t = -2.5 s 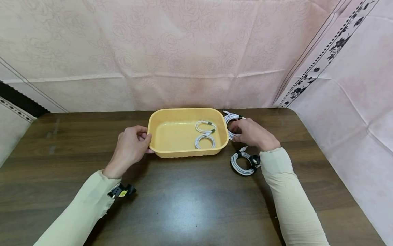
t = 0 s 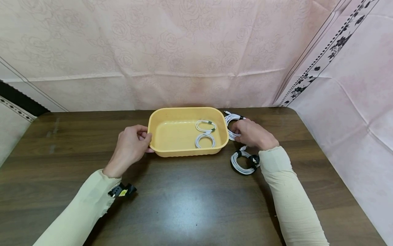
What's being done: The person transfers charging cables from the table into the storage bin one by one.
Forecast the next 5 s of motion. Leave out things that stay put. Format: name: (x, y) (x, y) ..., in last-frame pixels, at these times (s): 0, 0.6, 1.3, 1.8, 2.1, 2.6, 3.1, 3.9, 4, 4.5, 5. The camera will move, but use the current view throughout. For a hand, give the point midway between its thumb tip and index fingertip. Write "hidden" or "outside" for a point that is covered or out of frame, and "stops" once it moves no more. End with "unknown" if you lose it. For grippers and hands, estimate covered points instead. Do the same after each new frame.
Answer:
large white cable coil with black straps: (236, 126) (236, 126) (237, 125) (237, 124) (237, 124) (238, 123) (238, 122) (239, 121) (239, 121) (241, 119) (241, 118)
right hand: (233, 139) (233, 137) (234, 136) (235, 135) (236, 134) (237, 134) (237, 133) (238, 132) (238, 132) (238, 131) (239, 129)

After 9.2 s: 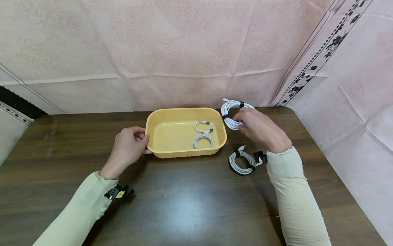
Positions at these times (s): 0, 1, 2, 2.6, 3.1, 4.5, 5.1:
large white cable coil with black straps: (238, 115) (235, 115) (233, 115) (231, 116) (229, 117) (225, 117) (223, 117)
right hand: (235, 125) (232, 126) (230, 127) (229, 127) (227, 128) (223, 128) (221, 128)

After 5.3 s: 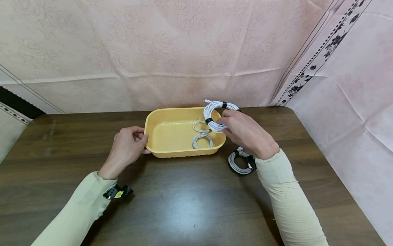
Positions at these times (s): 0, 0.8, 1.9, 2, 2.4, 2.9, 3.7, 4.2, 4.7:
large white cable coil with black straps: (222, 117) (219, 117) (216, 118) (216, 118) (214, 118) (212, 119) (208, 119) (205, 120) (202, 120)
right hand: (220, 129) (218, 129) (217, 130) (216, 129) (214, 129) (213, 130) (210, 131) (208, 132) (204, 133)

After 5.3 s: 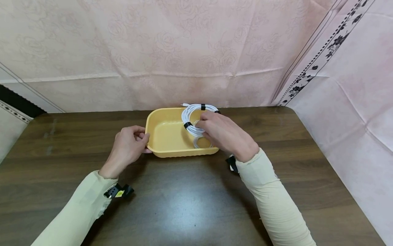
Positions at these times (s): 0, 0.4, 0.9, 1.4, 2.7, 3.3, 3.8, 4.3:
large white cable coil with black straps: (200, 121) (197, 121) (194, 123) (191, 124) (187, 125) (186, 126) (185, 127) (183, 128)
right hand: (203, 134) (200, 135) (197, 136) (194, 136) (191, 136) (189, 137) (187, 137) (184, 137)

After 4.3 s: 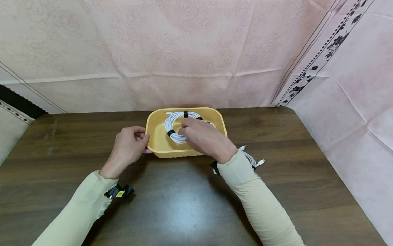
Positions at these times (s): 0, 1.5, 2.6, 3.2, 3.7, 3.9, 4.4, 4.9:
large white cable coil with black straps: (183, 128) (179, 127) (178, 126) (177, 127) (176, 127) stops
right hand: (184, 138) (182, 138) (179, 137) (178, 137) (177, 137) stops

